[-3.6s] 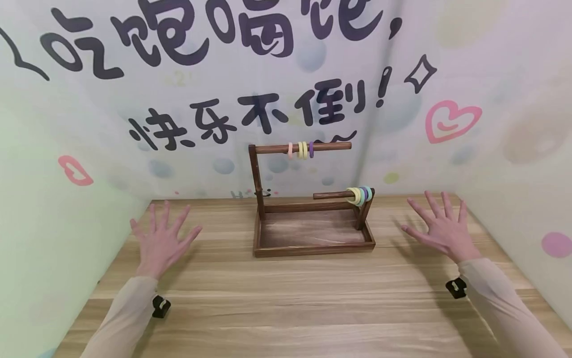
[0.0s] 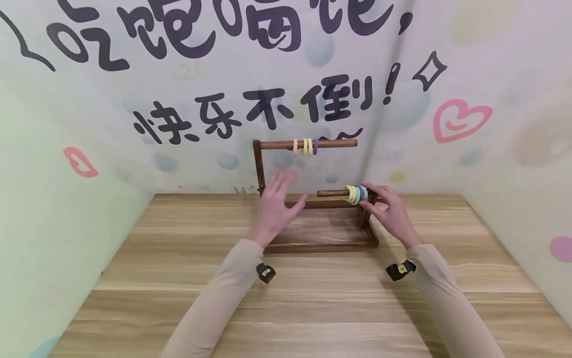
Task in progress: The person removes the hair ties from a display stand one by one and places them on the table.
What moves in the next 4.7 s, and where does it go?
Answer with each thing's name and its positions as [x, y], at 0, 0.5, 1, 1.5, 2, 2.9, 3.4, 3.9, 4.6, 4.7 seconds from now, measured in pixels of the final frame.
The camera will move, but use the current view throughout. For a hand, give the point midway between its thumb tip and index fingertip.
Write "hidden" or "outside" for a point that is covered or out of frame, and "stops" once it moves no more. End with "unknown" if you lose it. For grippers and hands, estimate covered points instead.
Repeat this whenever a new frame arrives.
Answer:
yellow hair tie: [349, 194] [351, 194] [351, 194] [351, 194] [344, 193] [323, 191] [306, 189] [289, 199] [279, 210] [276, 214]
wooden display stand: [315, 202] [315, 202] [315, 202] [315, 202] [315, 202] [315, 202] [309, 196] [307, 191] stops
left hand: [302, 184] [344, 191] [350, 191] [351, 192] [344, 192] [324, 190] [305, 188] [289, 197] [279, 209] [277, 213]
right hand: [362, 194] [368, 191] [371, 189] [372, 191] [372, 191] [371, 190] [364, 187] [362, 181] stops

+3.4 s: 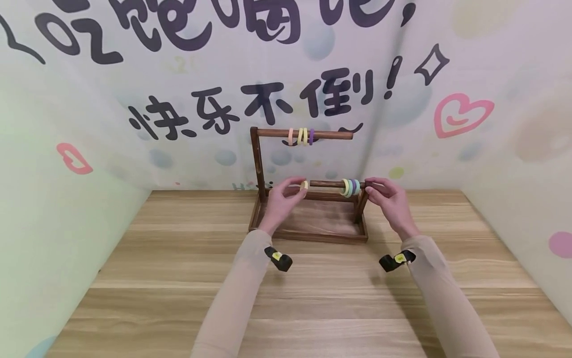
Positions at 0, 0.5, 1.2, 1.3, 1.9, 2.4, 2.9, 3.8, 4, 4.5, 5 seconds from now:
yellow hair tie: [306, 186] [289, 196] [278, 207] [275, 211] [260, 228] [257, 244] [258, 249] stops
left hand: [305, 185] [288, 194] [278, 207] [276, 210] [264, 227] [261, 245] [263, 249] [262, 244] [264, 243] [272, 239] [283, 229]

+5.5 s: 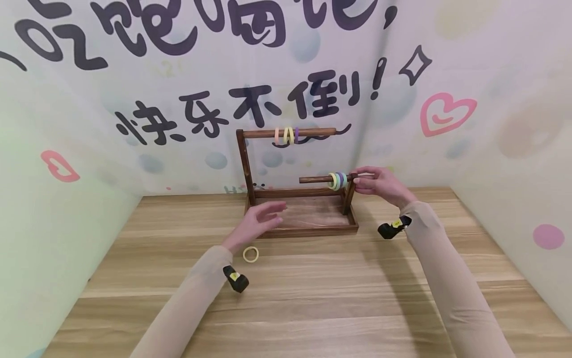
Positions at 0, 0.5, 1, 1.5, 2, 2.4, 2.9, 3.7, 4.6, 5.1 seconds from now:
yellow hair tie: [333, 181] [333, 181] [333, 181] [333, 181] [333, 181] [333, 181] [334, 180] [328, 181] [317, 177] [305, 176]
left hand: [283, 212] [287, 192] [299, 181] [317, 177] [330, 176] [333, 178] [332, 179] [327, 180] [319, 176] [308, 175]

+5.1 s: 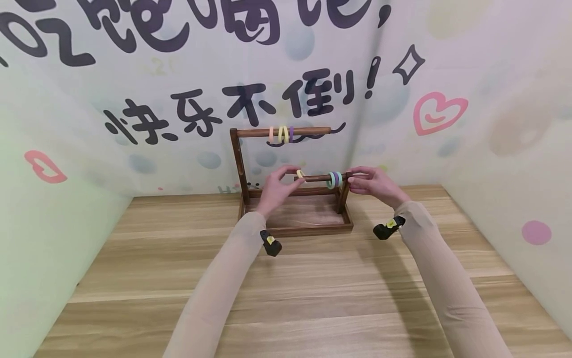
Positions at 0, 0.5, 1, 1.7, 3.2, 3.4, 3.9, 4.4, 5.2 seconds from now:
yellow hair tie: [300, 175] [288, 177] [278, 185] [272, 204] [265, 249] stops
left hand: [303, 174] [287, 176] [275, 183] [269, 202] [264, 246] [262, 247] [259, 247] [259, 245] [273, 224]

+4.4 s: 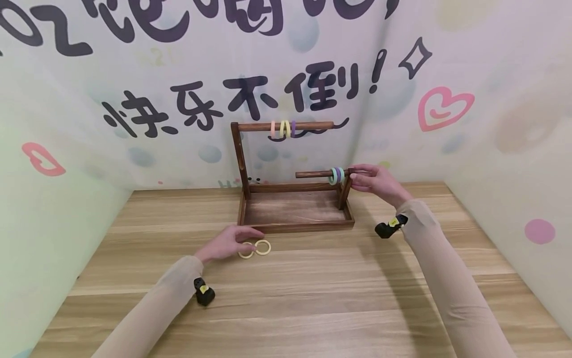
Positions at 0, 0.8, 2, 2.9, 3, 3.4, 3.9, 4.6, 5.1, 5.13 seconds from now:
left hand: [260, 242] [274, 221] [288, 184] [313, 172] [317, 172] [328, 171] [335, 173] [335, 173] [330, 174] [330, 174]

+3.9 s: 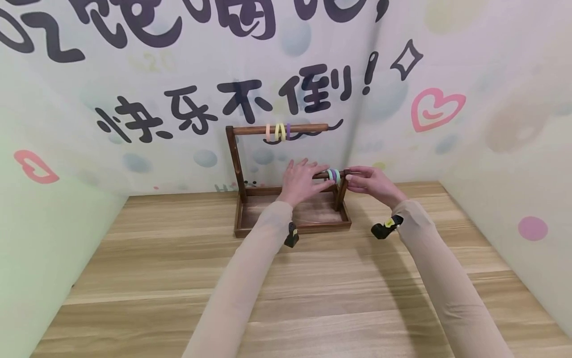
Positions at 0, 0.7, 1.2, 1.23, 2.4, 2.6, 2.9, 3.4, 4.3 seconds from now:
mint green hair tie: [330, 176] [329, 175] [326, 175] [324, 175] [290, 178] [285, 182] [279, 188] [278, 204] [284, 236]
left hand: [330, 174] [330, 175] [326, 175] [325, 175] [293, 179] [287, 181] [281, 188] [278, 203] [285, 236]

